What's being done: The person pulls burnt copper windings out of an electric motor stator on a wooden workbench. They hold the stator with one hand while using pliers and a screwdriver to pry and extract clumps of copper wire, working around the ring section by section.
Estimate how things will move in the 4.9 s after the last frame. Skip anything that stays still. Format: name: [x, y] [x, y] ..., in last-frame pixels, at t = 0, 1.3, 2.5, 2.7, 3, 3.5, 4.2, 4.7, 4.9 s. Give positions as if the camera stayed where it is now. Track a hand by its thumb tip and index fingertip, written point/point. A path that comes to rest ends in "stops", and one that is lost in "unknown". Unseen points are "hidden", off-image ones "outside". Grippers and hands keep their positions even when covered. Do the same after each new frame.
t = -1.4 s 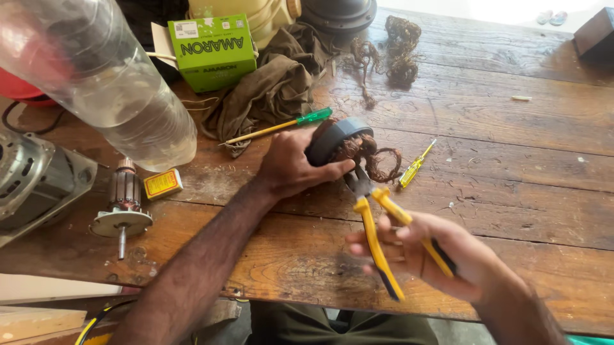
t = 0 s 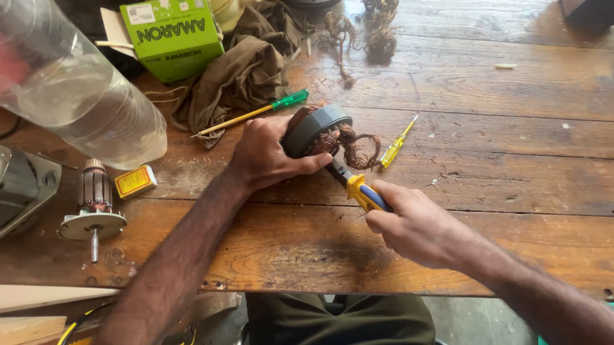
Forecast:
motor stator with copper windings: [319, 132] [318, 135] [344, 107] [346, 114] [342, 131] [347, 126] [340, 118] [342, 105] [333, 104]
yellow-handled pliers: [356, 186] [504, 204] stops
left hand: [329, 162]/[322, 116] [323, 153]/[319, 134] [356, 120]/[336, 110] [346, 124]/[332, 128] [308, 118]/[327, 110] [319, 127]/[342, 113] [306, 105]/[315, 97] [306, 77]/[309, 74] [286, 44]/[288, 44]
right hand: [372, 218]/[378, 220] [332, 173]/[338, 151] [337, 136]/[351, 89] [336, 141]/[353, 101] [343, 150]/[350, 123] [343, 129]/[348, 112] [348, 140]/[345, 119] [365, 153]/[356, 134] [359, 156]/[347, 134]

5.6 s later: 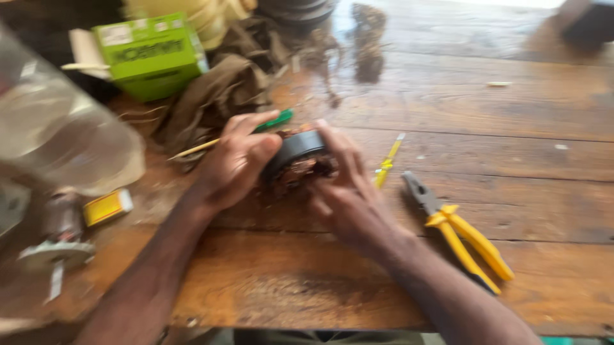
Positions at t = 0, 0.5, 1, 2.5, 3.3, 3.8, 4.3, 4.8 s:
motor stator with copper windings: [298, 158] [302, 161] [308, 159] [309, 146] [304, 147] [312, 150] [318, 150] [316, 143]
small yellow tester screwdriver: [387, 165] [387, 165] [387, 165] [387, 165] [387, 165] [387, 165] [387, 165] [436, 139]
left hand: [272, 143]/[282, 133] [267, 133]/[287, 113] [285, 151]/[292, 137] [289, 144]/[299, 131] [290, 193]/[294, 147] [297, 195]/[297, 156] [306, 191]/[303, 134] [304, 183]/[298, 146]
right hand: [315, 198]/[317, 192] [318, 198]/[325, 189] [325, 196]/[332, 193] [322, 190]/[321, 181] [326, 184]/[329, 180] [385, 140]/[381, 144] [411, 228]/[389, 185] [481, 94]/[469, 91]

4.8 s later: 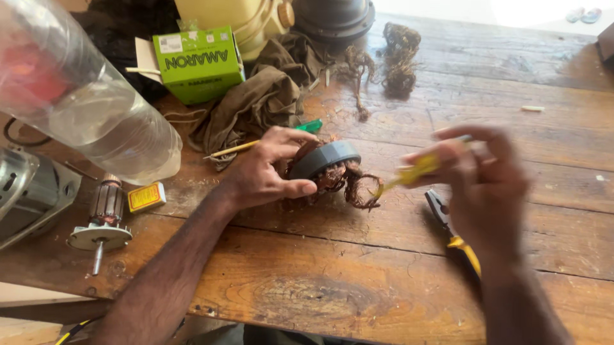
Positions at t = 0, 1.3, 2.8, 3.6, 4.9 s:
motor stator with copper windings: [324, 164] [313, 156] [305, 136] [304, 136] [314, 148]
small yellow tester screwdriver: [420, 169] [352, 176] [346, 175] [350, 181] [369, 163]
left hand: [312, 196]/[310, 165] [306, 186]/[302, 156] [296, 131]/[296, 133] [293, 129]/[293, 134] [301, 171]/[299, 142]
right hand: [443, 141]/[438, 137] [340, 184]/[366, 170] [346, 177]/[375, 171] [346, 183]/[368, 169] [350, 163]/[363, 161]

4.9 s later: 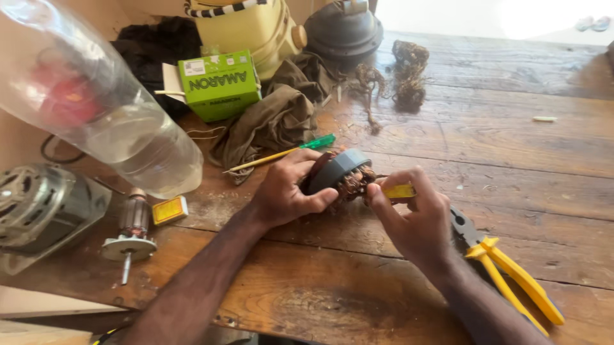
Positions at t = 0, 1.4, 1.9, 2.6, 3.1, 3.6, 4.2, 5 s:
small yellow tester screwdriver: [395, 192] [376, 215] [396, 205] [392, 213] [387, 209] [394, 203] [384, 205] [405, 205]
left hand: [330, 195]/[326, 168] [330, 190]/[338, 165] [329, 198]/[337, 171] [327, 199]/[340, 173] [327, 197]/[331, 168] [328, 197]/[336, 170] [331, 198]/[340, 166] [331, 209]/[340, 182]
right hand: [374, 187]/[386, 185] [364, 217]/[367, 204] [375, 199]/[376, 204] [376, 199]/[380, 204] [367, 205]/[370, 196] [382, 191]/[377, 198] [386, 186]/[384, 193] [383, 194]/[389, 201]

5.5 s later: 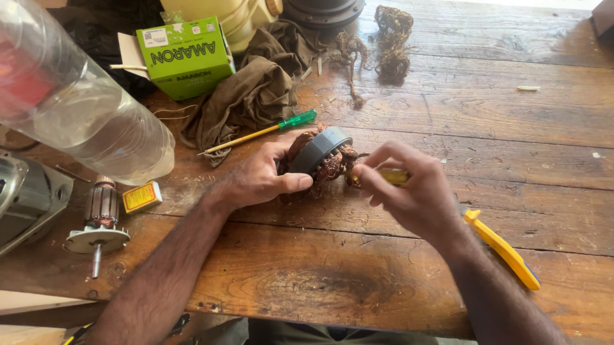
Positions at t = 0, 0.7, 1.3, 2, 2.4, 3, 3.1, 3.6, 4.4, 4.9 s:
small yellow tester screwdriver: [388, 175] [367, 183] [393, 180] [382, 179] [369, 188] [368, 185] stops
left hand: [309, 184]/[324, 143] [313, 194]/[320, 153] [306, 187]/[316, 155] [312, 179]/[313, 137] [315, 175]/[319, 144] [317, 178]/[315, 155] [318, 178]/[316, 156] [322, 175]/[322, 137] stops
right hand: [363, 169]/[367, 175] [346, 182]/[347, 173] [373, 169]/[376, 168] [361, 168]/[365, 164] [346, 179]/[347, 168] [348, 175]/[342, 168] [338, 173]/[340, 169] [352, 187]/[356, 174] [341, 183]/[343, 175] [345, 178]/[350, 171]

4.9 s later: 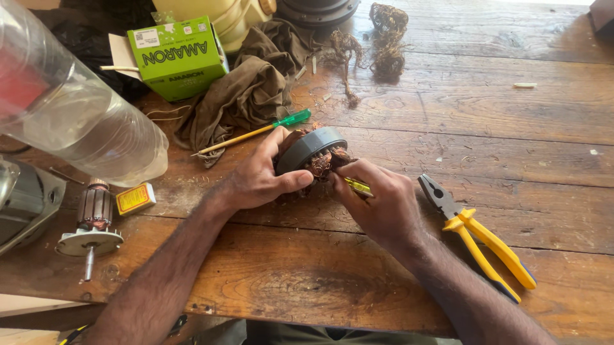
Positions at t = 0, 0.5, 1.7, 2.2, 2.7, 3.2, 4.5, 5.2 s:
small yellow tester screwdriver: [356, 186] [351, 187] [359, 185] [353, 185] [356, 185] [352, 182] [377, 179] [368, 178]
left hand: [308, 178]/[310, 139] [307, 179]/[307, 140] [303, 175]/[302, 147] [287, 135]/[281, 144] [293, 135]/[277, 147] [289, 125]/[269, 141] [308, 178]/[308, 134] [297, 165]/[305, 132]
right hand: [334, 180]/[340, 173] [330, 183]/[336, 174] [339, 179]/[346, 175] [335, 180]/[342, 176] [338, 180]/[345, 175] [337, 176]/[342, 172] [351, 185]/[357, 177] [347, 180]/[351, 177]

